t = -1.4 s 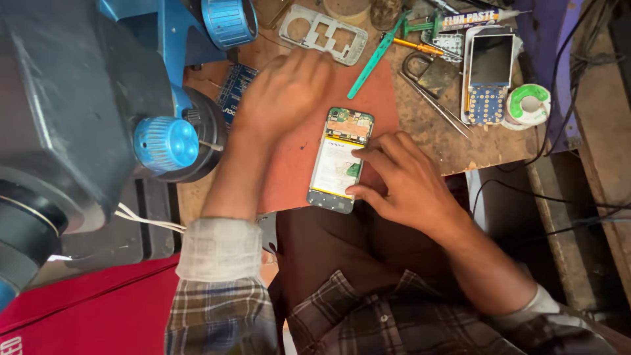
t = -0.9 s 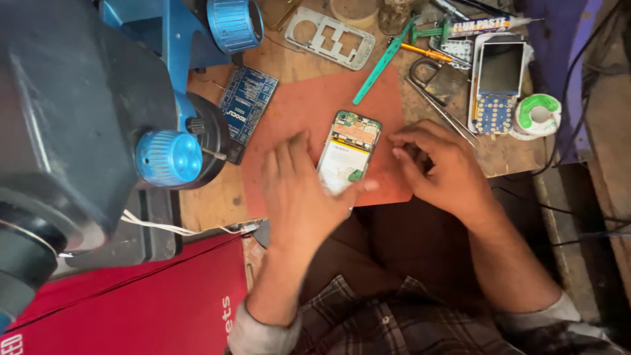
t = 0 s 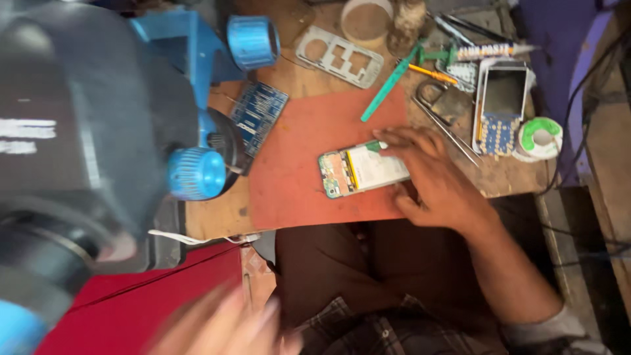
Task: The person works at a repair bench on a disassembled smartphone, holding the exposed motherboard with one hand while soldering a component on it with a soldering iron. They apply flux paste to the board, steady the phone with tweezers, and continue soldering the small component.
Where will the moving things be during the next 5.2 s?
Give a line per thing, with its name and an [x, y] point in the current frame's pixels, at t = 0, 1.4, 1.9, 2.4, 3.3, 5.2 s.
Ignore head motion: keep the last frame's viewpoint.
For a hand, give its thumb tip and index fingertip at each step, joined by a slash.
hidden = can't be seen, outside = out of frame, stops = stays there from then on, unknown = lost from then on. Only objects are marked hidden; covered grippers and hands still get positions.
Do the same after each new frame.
opened smartphone with white battery: [370, 168] [373, 177] [375, 176] [374, 182] [370, 158] [354, 147]
keypad phone with exposed blue board: [501, 108] [501, 108] [501, 108] [501, 108] [501, 108] [506, 127]
right hand: [399, 192]/[384, 152] [409, 202]/[394, 158] [407, 194]/[396, 153] [403, 192]/[397, 158] [460, 145]/[470, 136] [444, 59]/[450, 45]

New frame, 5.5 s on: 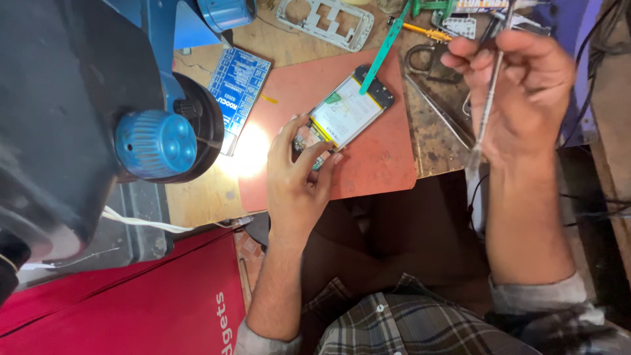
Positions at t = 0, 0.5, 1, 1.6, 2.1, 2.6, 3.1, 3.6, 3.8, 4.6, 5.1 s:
opened smartphone with white battery: [342, 116] [344, 117] [345, 112] [327, 93] stops
thin metal spudger: [494, 84] [439, 134] [399, 187] [399, 94] [411, 117] [391, 138] [391, 144] stops
flux paste syringe with green plunger: [473, 4] [473, 4] [473, 4] [473, 4] [473, 4] [473, 4] [473, 4] [473, 4] [473, 4] [470, 3] [416, 89]
left hand: [337, 158]/[326, 144] [334, 159]/[325, 144] [339, 153]/[334, 147] [328, 136]/[324, 127] [327, 135]/[326, 126] [327, 132]/[326, 123] [329, 135]/[326, 127] [326, 141]/[330, 126] stops
right hand: [486, 71]/[490, 42] [424, 129]/[413, 123] [389, 180]/[388, 177] [419, 127]/[395, 96] [415, 134]/[417, 120] [398, 150]/[402, 140] [394, 151]/[397, 142] [390, 149]/[390, 139] [387, 149]/[388, 138] [469, 23]/[487, 13] [520, 51]/[429, 112]

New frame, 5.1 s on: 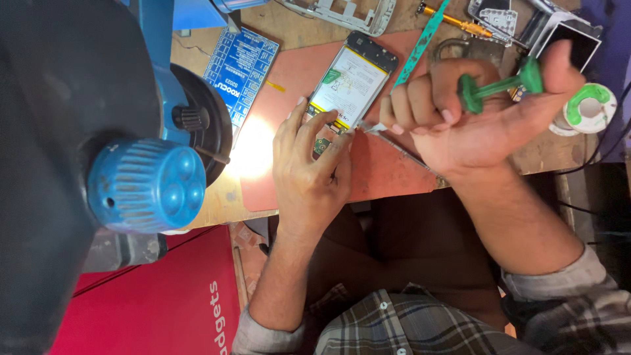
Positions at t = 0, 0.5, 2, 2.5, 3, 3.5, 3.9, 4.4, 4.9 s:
opened smartphone with white battery: [349, 90] [349, 89] [379, 90] stops
thin metal spudger: [412, 158] [412, 158] [440, 157] [444, 156] [436, 159] [435, 163] [433, 158] [435, 152] [432, 156]
flux paste syringe with green plunger: [454, 100] [435, 114] [442, 144] [449, 146] [438, 144] [497, 112] [431, 157] [433, 146] [457, 126]
left hand: [340, 148]/[348, 134] [349, 144]/[348, 128] [370, 138]/[368, 128] stops
right hand: [579, 65]/[466, 127] [410, 133]/[416, 122] [417, 152]/[422, 136] [426, 153]/[424, 134] [412, 150]/[423, 139] [528, 126]/[463, 120] [407, 162]/[414, 138] [420, 158]/[407, 132] [434, 151]/[442, 128]

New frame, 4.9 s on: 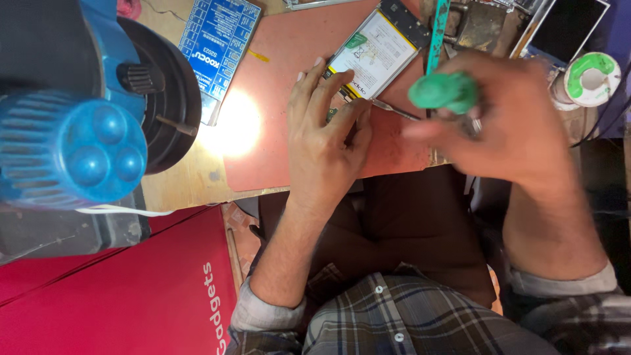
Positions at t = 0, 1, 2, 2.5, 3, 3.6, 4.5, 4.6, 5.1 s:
opened smartphone with white battery: [374, 57] [374, 59] [372, 58] [373, 60] [372, 68] [373, 72] stops
flux paste syringe with green plunger: [458, 96] [461, 84] [454, 90] [490, 97] hidden hidden hidden hidden hidden
left hand: [361, 114]/[362, 102] [361, 115]/[362, 104] [360, 114]/[362, 104] [359, 117]/[359, 107] [360, 119]/[361, 106] [360, 122]/[364, 113] [362, 123]/[368, 113] stops
right hand: [433, 125]/[441, 100] [606, 63]/[462, 115] [586, 80]/[453, 117] [577, 129]/[470, 106] unknown

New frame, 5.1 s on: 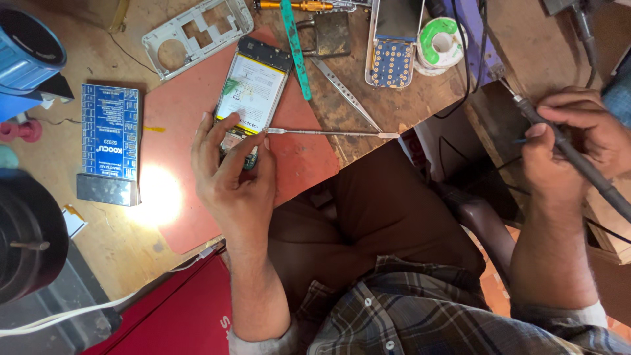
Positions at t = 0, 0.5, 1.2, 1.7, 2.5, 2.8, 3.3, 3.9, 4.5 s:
soldering iron: [564, 146] [564, 144] [359, 156] [332, 158] [329, 161] stops
right hand: [535, 121]/[547, 114] [535, 116]/[546, 112] [331, 148]/[329, 126] [298, 144]/[297, 132] [294, 145]/[293, 132] stops

